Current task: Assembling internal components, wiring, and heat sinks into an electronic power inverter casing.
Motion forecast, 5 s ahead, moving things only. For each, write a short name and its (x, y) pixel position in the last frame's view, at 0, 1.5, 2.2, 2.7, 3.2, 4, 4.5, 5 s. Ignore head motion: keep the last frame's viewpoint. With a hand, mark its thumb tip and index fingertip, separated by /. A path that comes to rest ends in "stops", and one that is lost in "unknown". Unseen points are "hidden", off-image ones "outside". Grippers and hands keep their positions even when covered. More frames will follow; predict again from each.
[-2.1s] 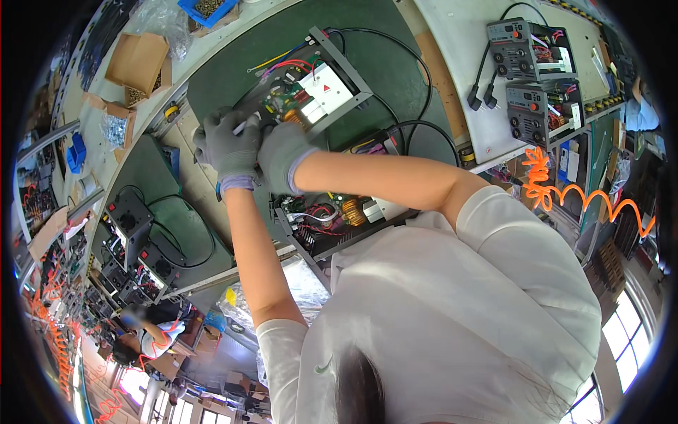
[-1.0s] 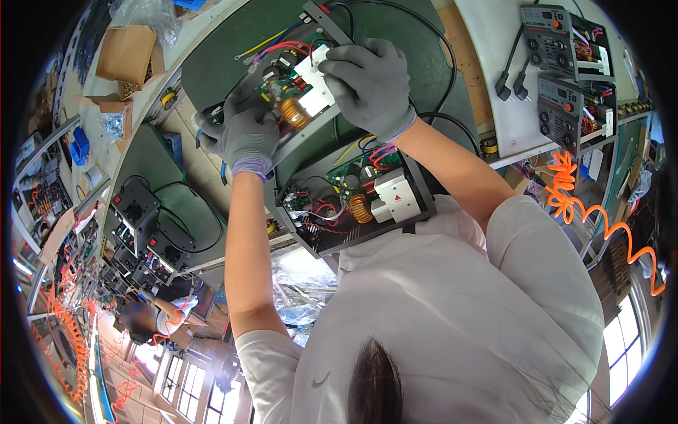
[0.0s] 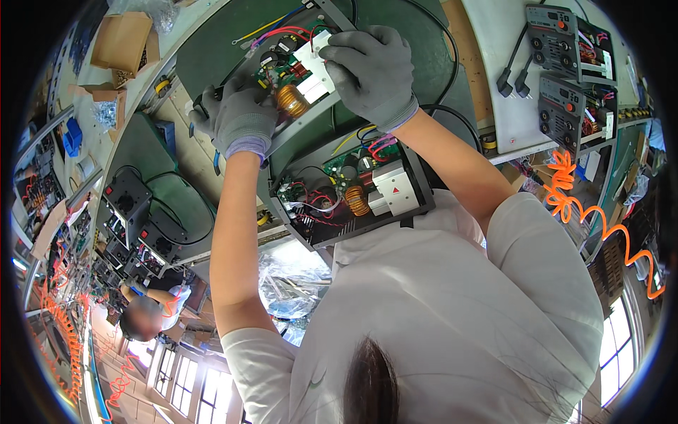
open inverter chassis with circuit board: (283, 79) (284, 86) (262, 108) (272, 95) (274, 94) (262, 107) (283, 120) (283, 120)
red wires with pink connectors: (279, 33) (279, 33) (279, 33) (279, 33) (279, 33) (279, 33) (289, 29) (307, 38)
left hand: (265, 105)/(258, 91) (242, 91)/(235, 78) (221, 136)/(217, 125) (233, 142)/(214, 130) (238, 138)/(216, 125) (230, 102)/(214, 87) (282, 28)/(270, 27) (300, 22)/(283, 34)
right hand: (332, 65)/(327, 54) (278, 86)/(284, 76) (244, 122)/(243, 113) (239, 123)/(240, 119) (238, 118)/(239, 114) (295, 32)/(300, 27) (330, 22)/(326, 21) (347, 48)/(343, 47)

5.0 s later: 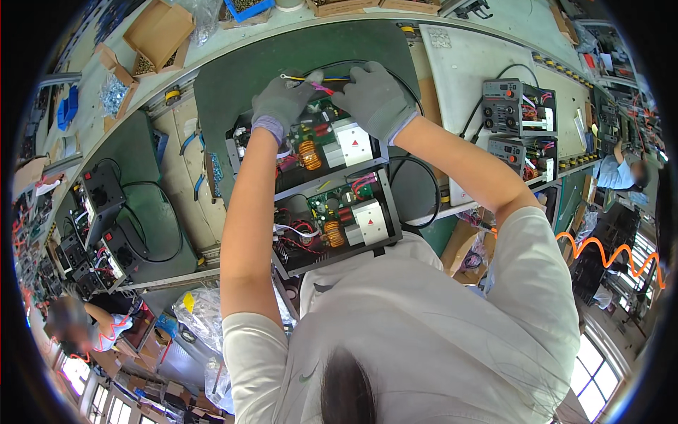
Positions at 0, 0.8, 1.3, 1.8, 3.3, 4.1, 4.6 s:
red wires with pink connectors: (323, 89) (304, 86) (312, 82) (322, 118) stops
left hand: (321, 75)/(298, 83) (310, 83)/(294, 85) (312, 78)/(291, 83) (329, 108)/(310, 94) (315, 100)/(316, 80) (317, 99)/(316, 79) (325, 91)/(317, 80)
right hand: (351, 103)/(347, 102) (340, 95)/(330, 97) (345, 97)/(336, 98) (341, 92)/(341, 87) (342, 98)/(346, 93) (342, 97)/(350, 94) (344, 90)/(344, 85)

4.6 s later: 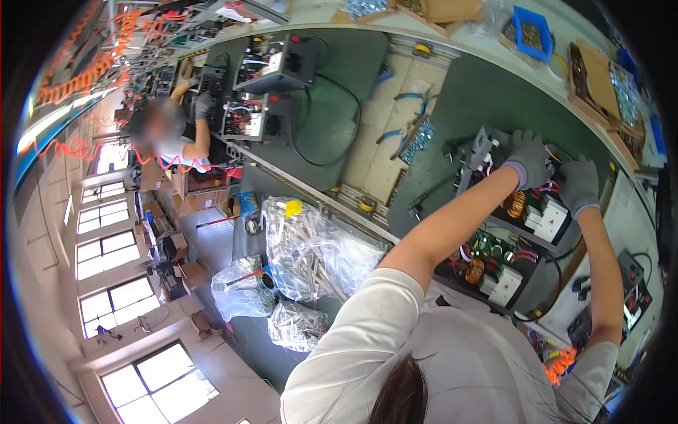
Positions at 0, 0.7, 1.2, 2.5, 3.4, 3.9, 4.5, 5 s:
open inverter chassis with circuit board: (516, 191) (516, 191) (516, 191) (521, 177) stops
left hand: (547, 165)/(545, 151) (544, 129)/(545, 122) (557, 131)/(560, 115) (559, 153)/(559, 150) (572, 174)/(574, 167) (559, 153)/(558, 153) (562, 159)/(558, 154) (562, 152)/(559, 145)
right hand: (560, 178)/(562, 174) (556, 143)/(558, 140) (560, 143)/(562, 137) (571, 177)/(571, 169) (567, 176)/(573, 168) (574, 179)/(580, 170) (575, 180)/(580, 171) (573, 183)/(578, 180)

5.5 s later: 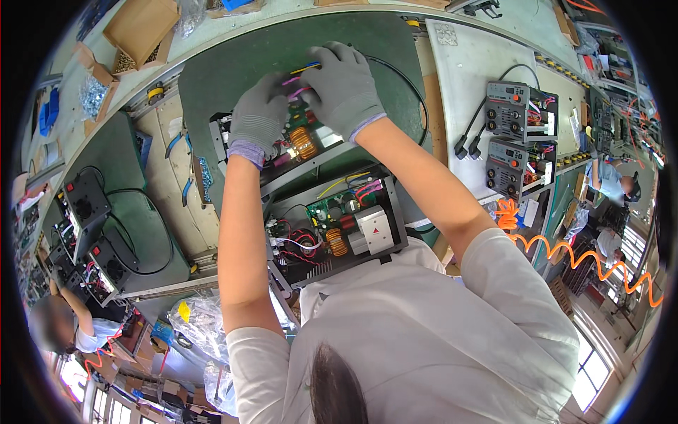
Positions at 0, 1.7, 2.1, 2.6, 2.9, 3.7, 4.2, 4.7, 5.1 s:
open inverter chassis with circuit board: (293, 132) (296, 130) (296, 130) (298, 128) (298, 128) (307, 127) (308, 123) (317, 136) (317, 136)
red wires with pink connectors: (296, 88) (344, 62) (346, 61) (353, 58) (352, 57) (359, 60) (358, 61) (363, 86) (363, 86)
left hand: (283, 92)/(285, 81) (319, 70)/(321, 60) (322, 67)/(322, 60) (348, 78)/(345, 66) (348, 80)/(347, 69) (325, 72)/(318, 69) (329, 63)/(323, 60) (193, 210)/(176, 204) (238, 229)/(222, 228)
right hand: (311, 91)/(308, 76) (362, 79)/(365, 74) (360, 81)/(363, 75) (364, 78)/(366, 76) (366, 71)/(371, 65) (353, 79)/(367, 61) (350, 80)/(357, 66) (456, 162)/(471, 151) (451, 161)/(481, 153)

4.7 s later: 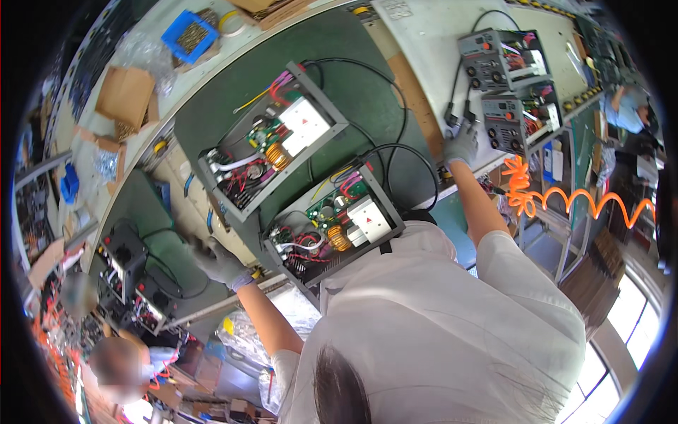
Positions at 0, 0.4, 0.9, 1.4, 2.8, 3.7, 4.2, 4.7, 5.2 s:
green work pallet: (306, 164) (308, 162) (307, 151) (272, 161) (264, 180) (271, 171) (281, 161) (293, 152) (308, 163)
white work pallet: (463, 76) (476, 71) (494, 83) stops
metal bracket strip: hidden hidden hidden hidden hidden (381, 122) (418, 118) (424, 117) (307, 214)
metal bracket strip: hidden hidden hidden hidden hidden (371, 121) (406, 114) (418, 106) (280, 208)
left hand: (212, 236)/(197, 234) (263, 244)/(250, 246) (264, 238)/(249, 242) (244, 243)/(228, 247) (232, 261)/(224, 264) (227, 258)/(222, 260) (244, 257)/(224, 257) (254, 250)/(230, 252) (275, 261)/(253, 236)
right hand: (453, 131)/(466, 116) (451, 132)/(480, 115) (423, 140)/(435, 128) (388, 163)/(392, 153) (386, 139)/(394, 137) (380, 142)/(389, 139) (413, 133)/(417, 131) (416, 128)/(418, 123) (317, 234)/(307, 222)

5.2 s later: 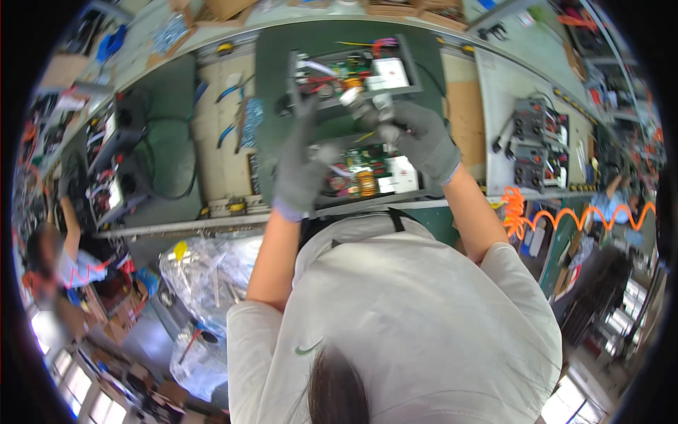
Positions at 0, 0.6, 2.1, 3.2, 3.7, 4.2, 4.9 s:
metal bracket strip: (383, 114) (247, 176) (278, 173) (309, 176) (338, 162) (317, 198) (317, 198)
metal bracket strip: (357, 104) (294, 123) (296, 131) stops
left hand: (323, 147)/(314, 118) (257, 178)/(254, 177) (305, 187)/(309, 185) (305, 193)/(315, 163) (336, 186)/(337, 173) (338, 218)/(305, 182) (339, 218)/(312, 184)
right hand: (382, 135)/(376, 123) (287, 124)/(296, 119) (324, 192)/(309, 182) (323, 168)/(317, 162) (348, 154)/(337, 149) (341, 200)/(342, 193) (333, 201)/(339, 198)

